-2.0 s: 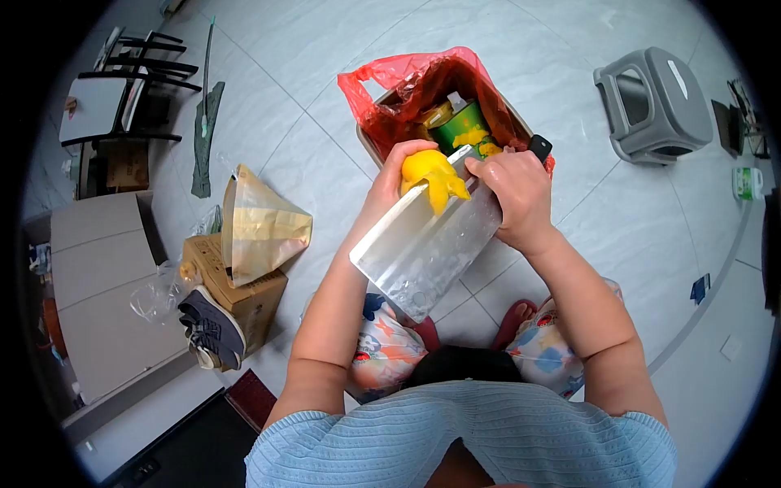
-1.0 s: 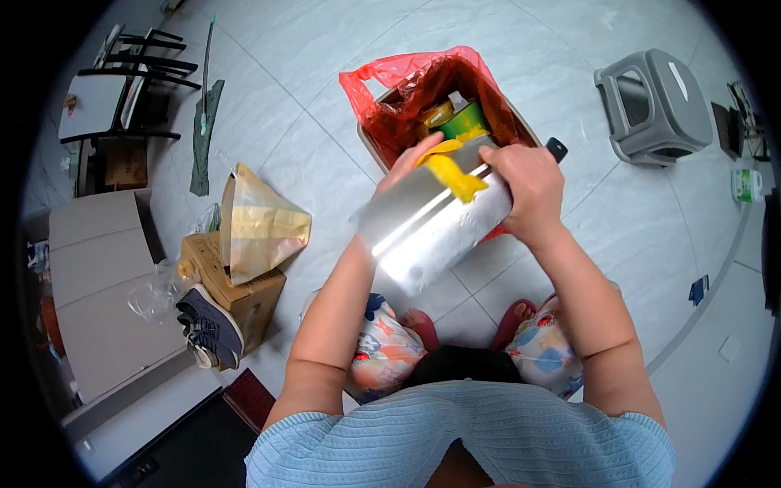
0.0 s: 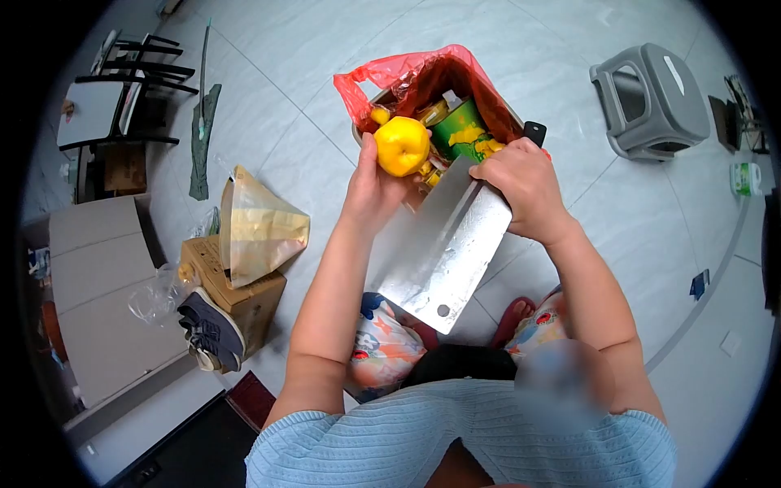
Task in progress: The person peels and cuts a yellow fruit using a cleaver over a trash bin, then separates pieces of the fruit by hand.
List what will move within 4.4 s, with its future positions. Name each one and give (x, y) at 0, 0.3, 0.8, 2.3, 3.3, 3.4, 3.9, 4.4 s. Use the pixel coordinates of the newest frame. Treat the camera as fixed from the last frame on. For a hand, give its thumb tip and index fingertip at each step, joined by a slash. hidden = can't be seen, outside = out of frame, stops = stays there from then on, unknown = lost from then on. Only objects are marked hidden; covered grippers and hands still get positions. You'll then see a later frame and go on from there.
steel cleaver with black handle: (453, 240) (432, 244) (426, 250) (476, 207) (533, 188) (527, 187) (565, 110) (537, 89)
round yellow fruit: (402, 145) (418, 150) (420, 162) (448, 148) hidden hidden (482, 194) (480, 193)
left hand: (366, 130)/(412, 123) (395, 150)/(418, 127) (446, 174)/(420, 133) (504, 194)/(491, 157) (498, 184)/(491, 151) (491, 180)/(484, 148) (485, 213)/(477, 168) (497, 212)/(468, 162)
right hand: (479, 202)/(481, 181) (462, 203)/(466, 171) (461, 203)/(462, 176) (494, 210)/(508, 206) (538, 208)/(550, 198) (535, 207)/(547, 195) (549, 167)/(537, 177) (534, 120)/(527, 116)

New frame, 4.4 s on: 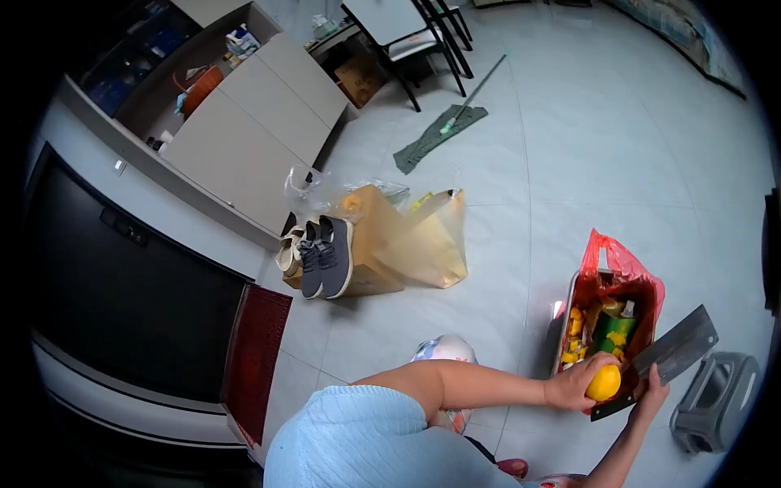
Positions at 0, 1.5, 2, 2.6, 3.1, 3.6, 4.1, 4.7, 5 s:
steel cleaver with black handle: (674, 349) (714, 384) (585, 394) (567, 394) (569, 388) (571, 397) (569, 398) (570, 394) (573, 390)
round yellow fruit: (603, 382) (605, 366) (606, 342) (605, 343) (605, 347) (603, 351) (601, 353) (594, 353) (592, 352)
left hand: (597, 399)/(616, 361) (596, 383)/(613, 348) (615, 359)/(612, 319) (612, 358)/(611, 324) (610, 362)/(611, 331) (609, 371)/(612, 330) (603, 377)/(614, 334) (593, 374)/(610, 343) (588, 375)/(609, 344)
right hand: (657, 366)/(654, 359) (692, 373)/(691, 359) (618, 380)/(639, 366) (598, 385)/(618, 368) (604, 382)/(624, 368) stops

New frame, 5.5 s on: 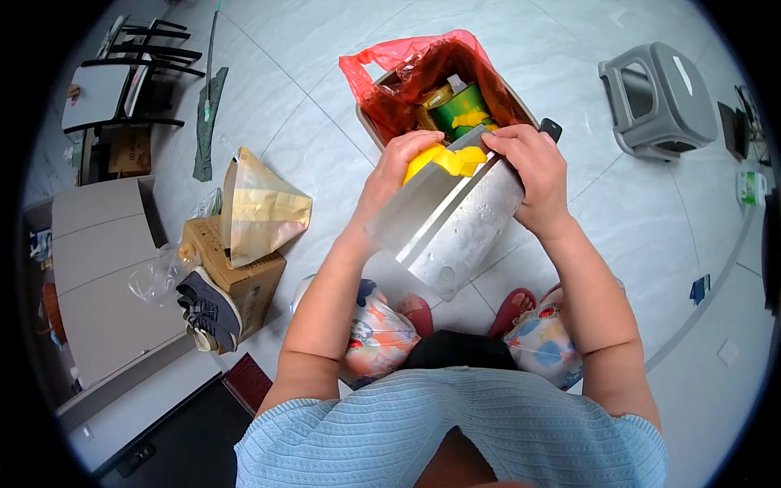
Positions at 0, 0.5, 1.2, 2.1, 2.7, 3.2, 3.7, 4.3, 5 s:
steel cleaver with black handle: (449, 215) (442, 216) (465, 222) (410, 231) (422, 218) (426, 219) (436, 215) (441, 216) (464, 213)
round yellow fruit: (423, 161) (416, 154) (406, 145) (414, 145) (417, 145) (421, 147) (414, 153) (417, 158) (405, 155)
left hand: (443, 185)/(434, 138) (445, 203)/(440, 147) (409, 162)/(417, 125) (437, 155)/(409, 125) (440, 164)/(412, 123) (440, 166)/(418, 121) (441, 183)/(419, 124) (441, 189)/(430, 131) (422, 177)/(410, 121)
right hand: (484, 172)/(489, 139) (474, 175)/(480, 141) (481, 178)/(459, 122) (464, 179)/(460, 158) (469, 171)/(471, 144) (471, 172)/(473, 144) (477, 166)/(481, 141) (479, 169)/(484, 142) (493, 163)/(497, 138)

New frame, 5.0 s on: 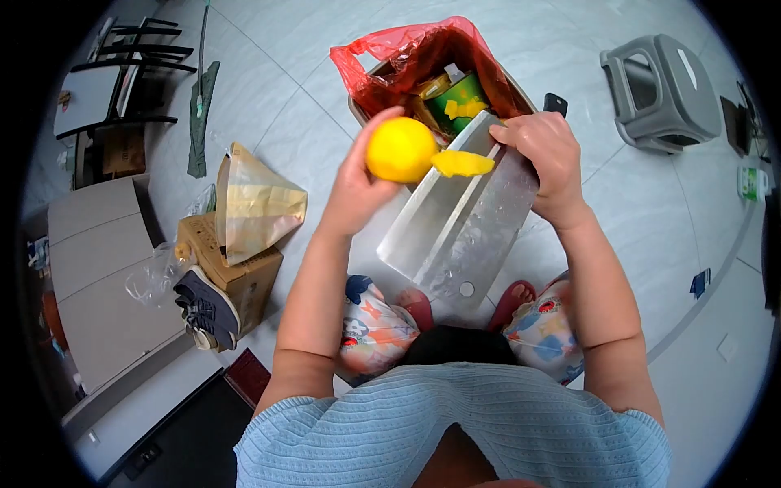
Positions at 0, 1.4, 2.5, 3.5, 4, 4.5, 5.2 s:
steel cleaver with black handle: (464, 212) (419, 233) (417, 229) (616, 98) (574, 73) (570, 74) (581, 91)
round yellow fruit: (400, 150) (419, 137) (438, 155) (427, 160) (484, 453) (509, 365) (475, 178)
left hand: (419, 174)/(406, 114) (428, 154)/(412, 119) (440, 174)/(425, 129) (428, 194)/(423, 113) outside/(494, 276) (469, 438)/(554, 379) (482, 225)/(452, 122)
right hand: (495, 159)/(499, 132) (466, 185)/(464, 159) (458, 179)/(470, 147) (524, 117)/(512, 115) (501, 121)/(494, 130) (499, 129)/(487, 140) (540, 189)/(500, 94)

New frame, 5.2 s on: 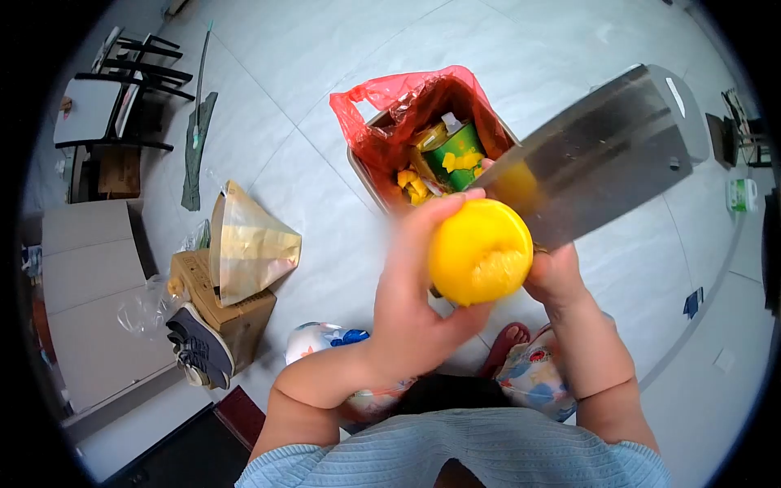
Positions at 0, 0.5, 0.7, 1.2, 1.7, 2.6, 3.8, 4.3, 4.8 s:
steel cleaver with black handle: (583, 161) (557, 156) (554, 154) (556, 111) (518, 182) (567, 138) (572, 133) (556, 135) (540, 134)
round yellow fruit: (480, 251) (467, 209) (472, 208) (513, 160) (485, 210) (480, 195) (491, 197) (510, 198) (493, 199)
yellow fruit slice: hidden hidden hidden hidden hidden hidden (436, 177) (447, 237) outside
left hand: (484, 293)/(460, 198) (469, 235)/(436, 174) (475, 241)/(430, 171) (423, 425)/(419, 393) (418, 455)/(420, 441) (445, 222)/(431, 166) (426, 193)/(426, 166) (428, 242)/(437, 200) outside
right hand: (543, 269)/(502, 157) (494, 241)/(488, 167) (494, 238)/(491, 155) (541, 218)/(520, 189) (497, 233)/(477, 163) (499, 219)/(495, 151) (516, 208)/(502, 140) (548, 200)/(498, 142) (523, 199)/(491, 150)

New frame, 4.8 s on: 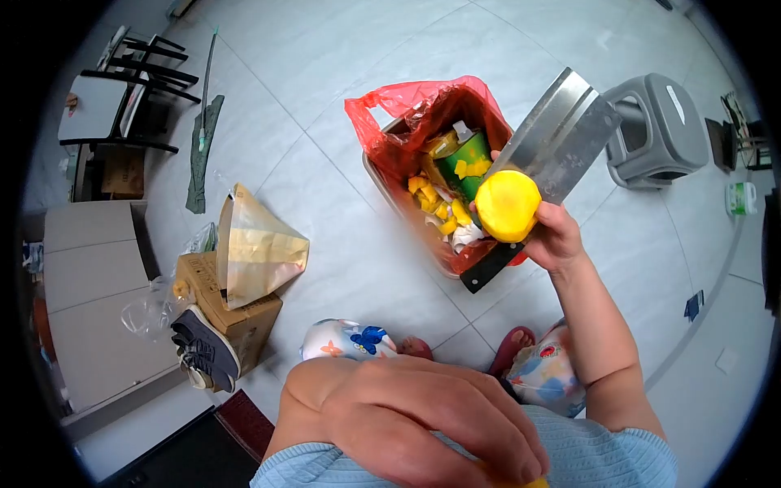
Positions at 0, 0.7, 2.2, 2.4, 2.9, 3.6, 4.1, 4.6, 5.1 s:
yellow fruit slice: (532, 482) (504, 328) (502, 477) (501, 482) (487, 473) (511, 446) (520, 439) (519, 453) (515, 468)
left hand: outside (458, 307)/(473, 310) (453, 482)/(488, 443) (455, 487)/(484, 450) (452, 473)/(471, 432) (481, 446)/(495, 410) (486, 433)/(498, 403) (475, 458)/(501, 420) (482, 471)/(495, 439)

